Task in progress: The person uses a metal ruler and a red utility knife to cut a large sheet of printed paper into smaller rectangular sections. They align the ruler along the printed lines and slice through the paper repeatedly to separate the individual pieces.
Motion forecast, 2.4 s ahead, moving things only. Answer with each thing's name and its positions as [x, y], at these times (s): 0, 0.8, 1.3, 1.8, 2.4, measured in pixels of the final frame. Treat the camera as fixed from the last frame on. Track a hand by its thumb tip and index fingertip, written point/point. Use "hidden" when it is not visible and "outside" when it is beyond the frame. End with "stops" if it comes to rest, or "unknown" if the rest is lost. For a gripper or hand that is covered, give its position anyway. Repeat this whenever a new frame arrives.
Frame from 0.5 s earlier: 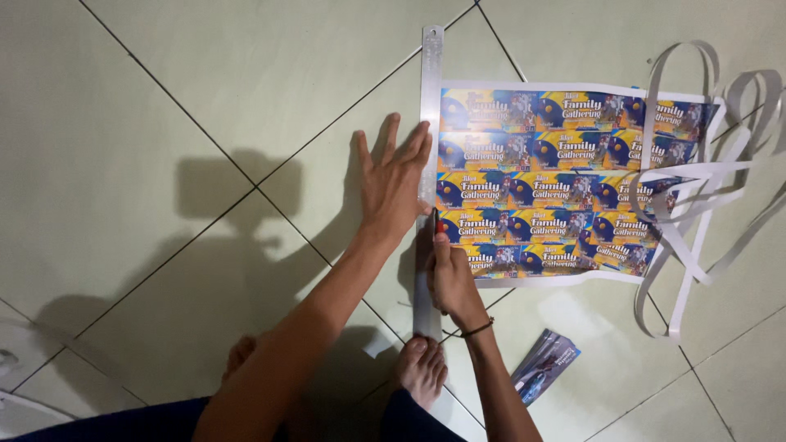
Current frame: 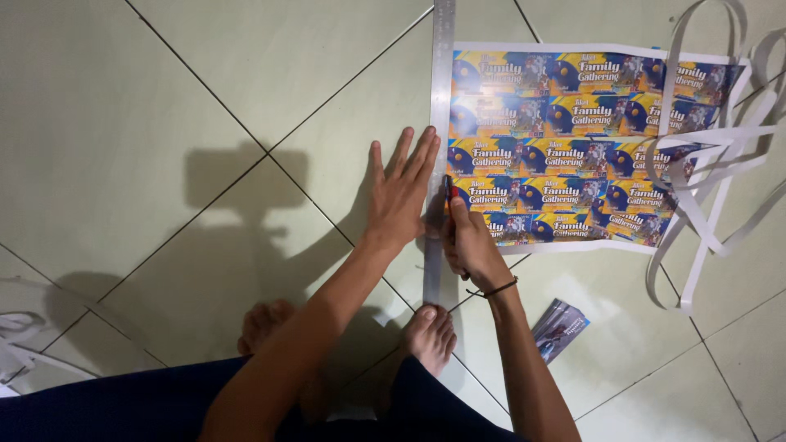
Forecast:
red utility knife: [453, 195] [448, 206] [441, 255] [439, 270] [474, 293]
left hand: [423, 238]/[438, 146] [420, 235]/[438, 183] [433, 247]/[438, 185] [430, 250]/[435, 182] [469, 244]/[479, 193]
right hand: [456, 205]/[447, 250] [454, 215]/[441, 258] [443, 270]/[430, 308] [444, 286]/[427, 322] [466, 314]/[479, 301]

